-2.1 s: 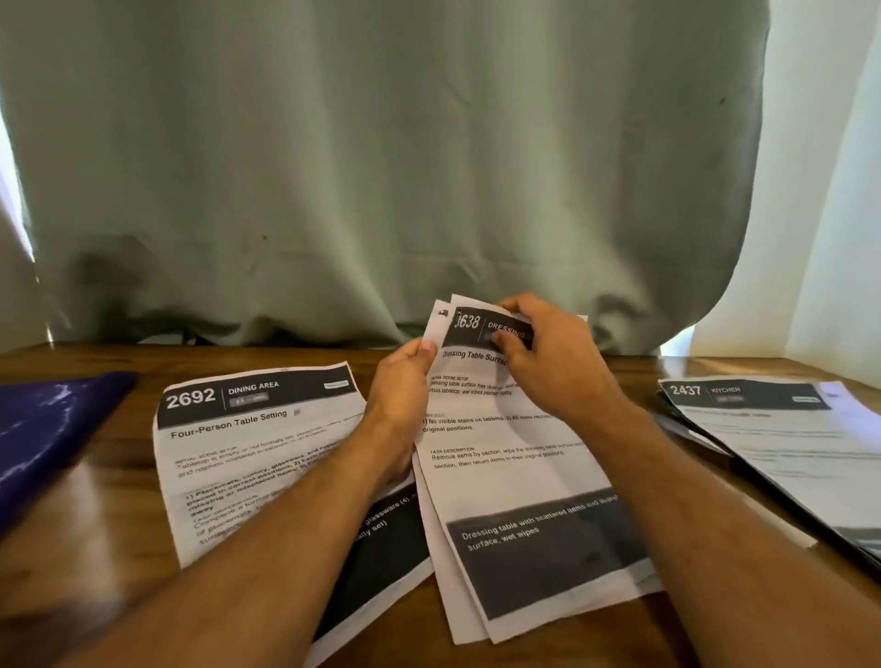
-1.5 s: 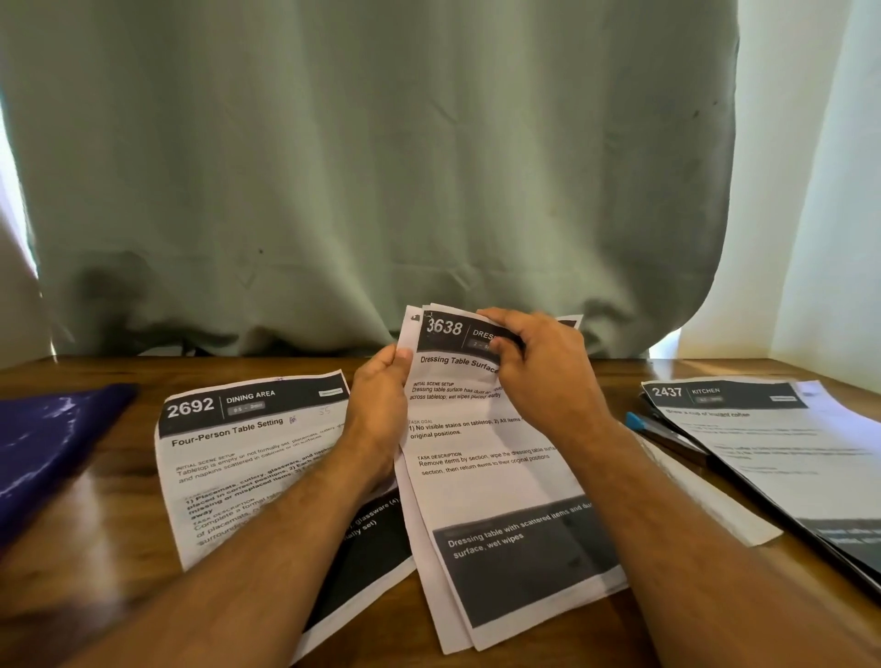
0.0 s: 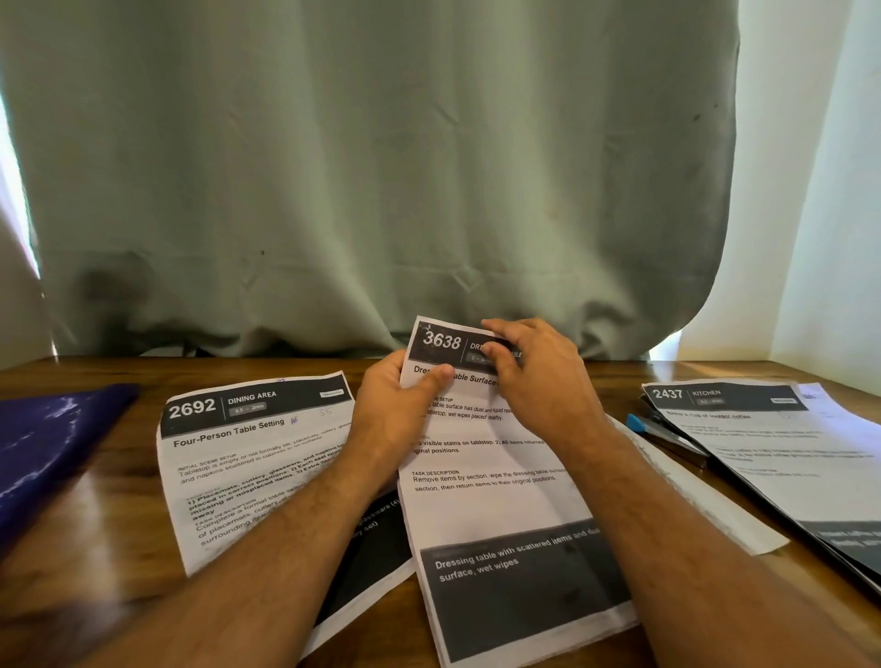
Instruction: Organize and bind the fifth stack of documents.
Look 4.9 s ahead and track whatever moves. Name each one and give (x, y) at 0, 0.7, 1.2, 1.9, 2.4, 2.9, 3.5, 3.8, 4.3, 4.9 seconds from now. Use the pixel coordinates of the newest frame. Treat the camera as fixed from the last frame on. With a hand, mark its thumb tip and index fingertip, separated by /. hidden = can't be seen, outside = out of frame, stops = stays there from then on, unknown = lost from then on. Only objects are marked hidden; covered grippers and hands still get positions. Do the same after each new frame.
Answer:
paper stack headed 3638 Dressing Table: (507, 479) (535, 480) (559, 488) (534, 481) (533, 465) (514, 463) (496, 484) (503, 473) (484, 461) (448, 425)
white printed sheet with plain heading: (674, 482) (674, 482) (562, 460) (478, 376) (487, 359) hidden hidden hidden hidden hidden
sheet headed 2692 Dining Area: (275, 486) (275, 486) (275, 486) (275, 486) (275, 486) (275, 486) (324, 486) (370, 465) hidden hidden
left hand: (448, 368)/(446, 356) (403, 338)/(457, 383) (479, 377)/(484, 401) (409, 363)/(419, 337) (407, 343)/(433, 340) (405, 342)/(429, 357) (277, 407)/(216, 353) (352, 362)/(334, 351) (414, 312)/(433, 336) (364, 350)/(368, 344)
right hand: (489, 334)/(485, 314) (508, 342)/(510, 348) (552, 382)/(544, 384) (533, 370)/(530, 367) (518, 340)/(512, 329) (500, 341)/(495, 335) (469, 354)/(457, 349) (470, 337)/(468, 328) (471, 321)/(475, 309) (518, 342)/(528, 353)

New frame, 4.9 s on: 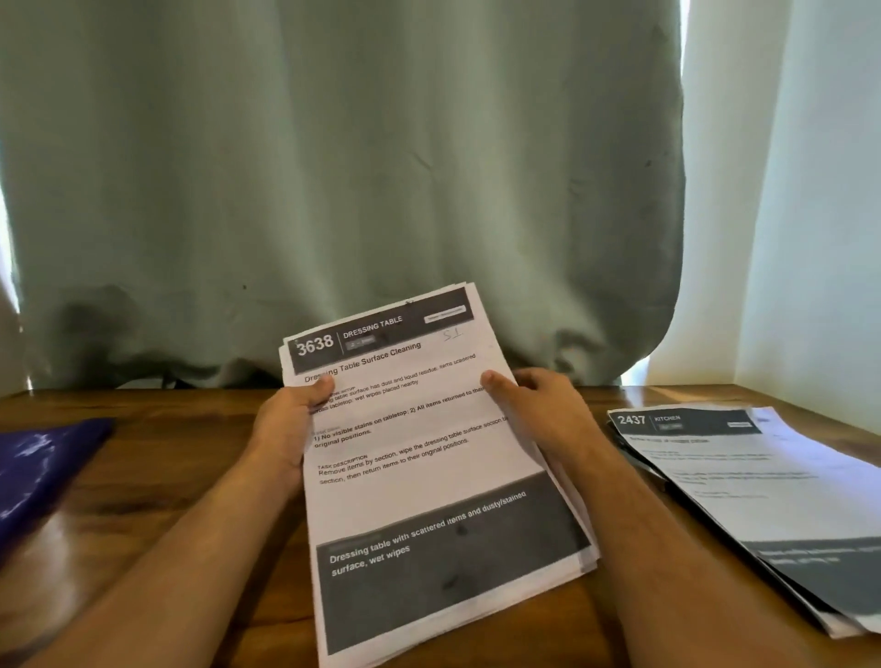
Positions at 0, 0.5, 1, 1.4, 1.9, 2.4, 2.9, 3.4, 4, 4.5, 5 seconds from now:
paper stack headed 3638 Dressing Table: (420, 455) (430, 419) (420, 444) (410, 314) (423, 337) (432, 347) (431, 352) (429, 357) (431, 484) (417, 525) (423, 525)
left hand: (339, 383)/(344, 377) (381, 429)/(389, 425) (372, 422)/(361, 416) (356, 326)/(348, 310) (381, 357)/(379, 349) (386, 371)/(382, 359) (391, 390)/(387, 370) (387, 402)/(387, 377) (347, 419)/(357, 430) (339, 420)/(351, 425) (338, 395)/(353, 401)
right hand: (485, 374)/(496, 383) (481, 413)/(475, 399) (459, 440)/(454, 423) (444, 356)/(455, 330) (470, 339)/(484, 326) (475, 343)/(475, 335) (466, 359)/(475, 344) (469, 359)/(475, 347) (479, 443)/(476, 443) (480, 400)/(474, 416) (486, 396)/(476, 400)

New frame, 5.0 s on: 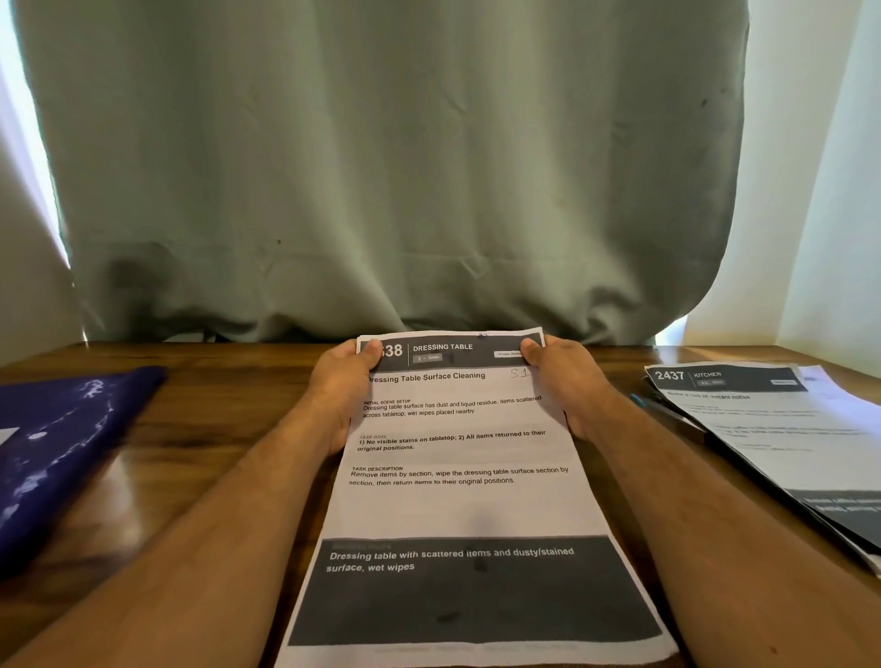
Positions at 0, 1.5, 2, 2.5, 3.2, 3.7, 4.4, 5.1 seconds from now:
paper stack headed 3638 Dressing Table: (461, 468) (493, 474) (496, 485) (497, 483) (494, 474) stops
metal stapler with blue tip: (668, 417) hidden (638, 414) (611, 397) (579, 390) (569, 380) (582, 373) (598, 406)
left hand: (378, 344)/(393, 350) (531, 359)/(539, 355) (537, 372)/(548, 364) (538, 367)/(548, 360) (538, 366)/(552, 359) (542, 367)/(555, 361) (541, 363)/(554, 355) (559, 350)/(559, 352)
right hand: (524, 348)/(513, 352) (624, 367)/(620, 360) (628, 399)/(633, 378) (585, 393)/(603, 383) (547, 408)/(567, 388) (546, 393)/(556, 375) (557, 382)/(566, 374) (580, 404)/(592, 386)

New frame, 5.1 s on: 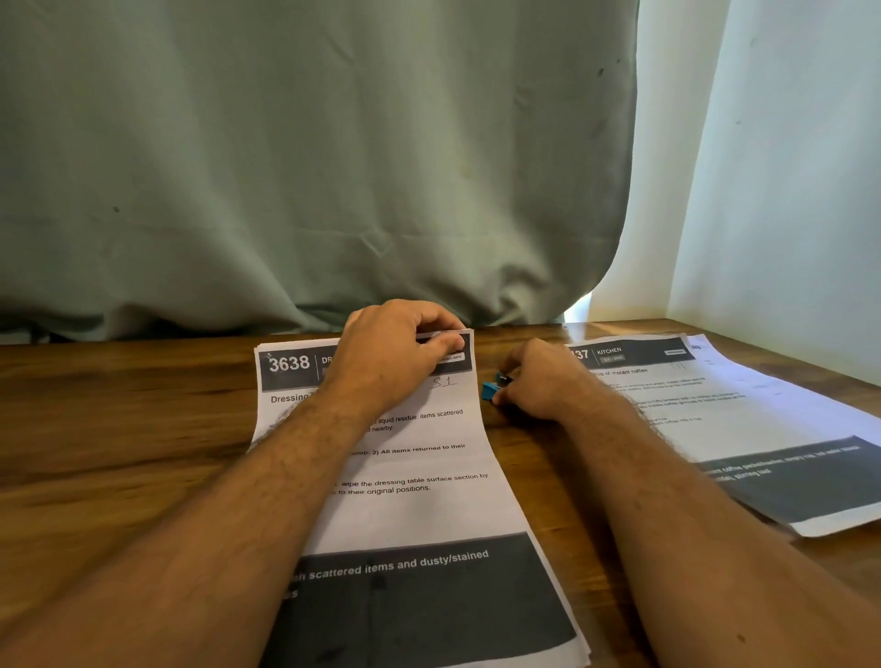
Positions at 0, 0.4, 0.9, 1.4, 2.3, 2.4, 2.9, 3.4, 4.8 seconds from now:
paper stack headed 3638 Dressing Table: (392, 475) (387, 457) (391, 380) (435, 348) (744, 418) (746, 418) (772, 421) (761, 391) (412, 420)
paper stack headed 2437 Kitchen: (709, 420) (709, 420) (709, 420) (709, 420) (709, 420) (709, 420) (731, 435) (720, 407) (418, 434)
left hand: (460, 332)/(460, 335) (432, 278)/(424, 283) (314, 301)/(322, 337) (375, 334)/(383, 329) (672, 371)/(650, 362) (673, 370)/(655, 363) (658, 379)/(630, 369) (680, 368)/(629, 356) (324, 424)/(340, 383)
right hand: (488, 389)/(501, 369) (431, 398)/(423, 400) (466, 343)/(457, 346) (524, 343)/(526, 340) (776, 370)/(805, 395) (772, 367)/(805, 390) (779, 387)/(793, 381) (789, 367)/(773, 348) (486, 399)/(497, 363)

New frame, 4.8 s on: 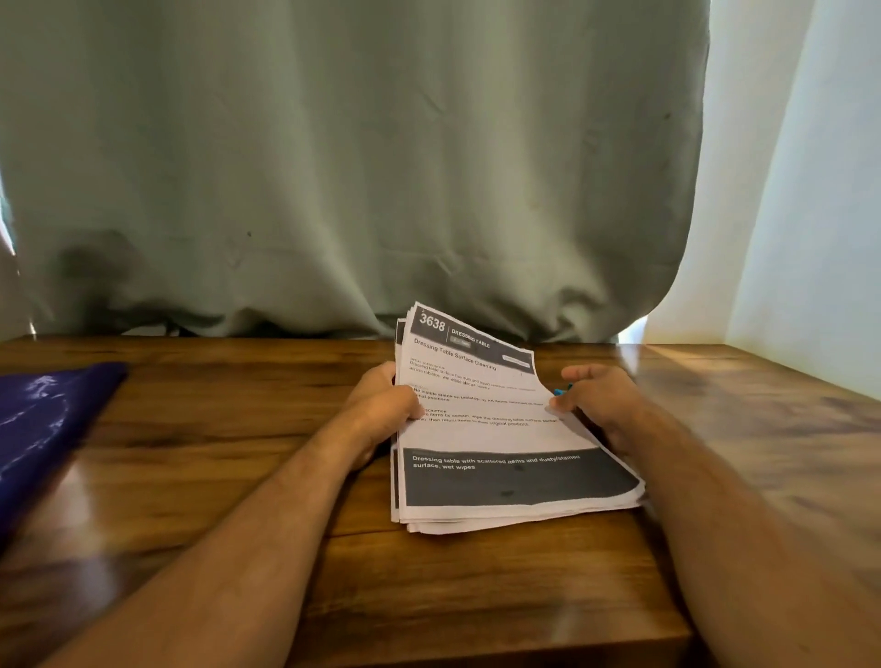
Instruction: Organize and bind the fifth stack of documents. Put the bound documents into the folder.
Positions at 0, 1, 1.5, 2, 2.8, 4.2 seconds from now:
purple plastic snap folder: hidden outside outside (53, 424) (163, 478) (186, 470)
left hand: (414, 418)/(426, 385) (85, 372)/(54, 370) outside (116, 373)/(89, 351) (187, 431)/(199, 420) (290, 435)/(291, 416)
right hand: (548, 409)/(558, 378) (178, 400)/(204, 370) outside/(21, 424) (218, 389)/(240, 334) (226, 455)/(278, 423) (300, 426)/(312, 421)

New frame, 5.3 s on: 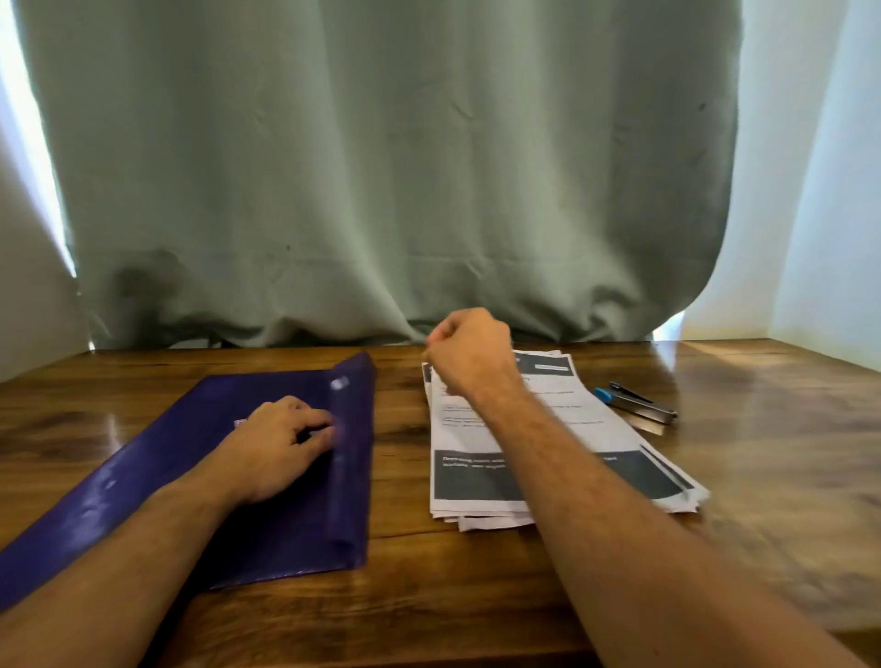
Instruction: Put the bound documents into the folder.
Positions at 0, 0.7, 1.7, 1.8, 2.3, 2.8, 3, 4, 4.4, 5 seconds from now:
paper stack headed 3638 Dressing Table: (537, 434) (524, 430) (524, 423) (521, 419) (508, 398) (496, 378) (490, 373) (318, 303) (334, 358) (436, 371)
purple plastic snap folder: (213, 475) (235, 454) (235, 454) (235, 454) (235, 454) (235, 454) (235, 454) (262, 472) (242, 462) (210, 446)
left hand: (339, 431)/(347, 437) (437, 357)/(429, 369) (456, 357)/(459, 368) (453, 349)/(461, 358) (415, 334)/(424, 339) (411, 330)/(421, 339) (399, 329)/(416, 342) (408, 432)/(366, 403) unknown
right hand: (437, 342)/(431, 346) (561, 390)/(568, 391) (560, 396)/(559, 389) (560, 390)/(561, 385) (558, 346)/(563, 347) (544, 354)/(531, 350) (537, 359)/(526, 351) (379, 320)/(388, 335) (393, 361)/(396, 361) (464, 375)/(468, 378)

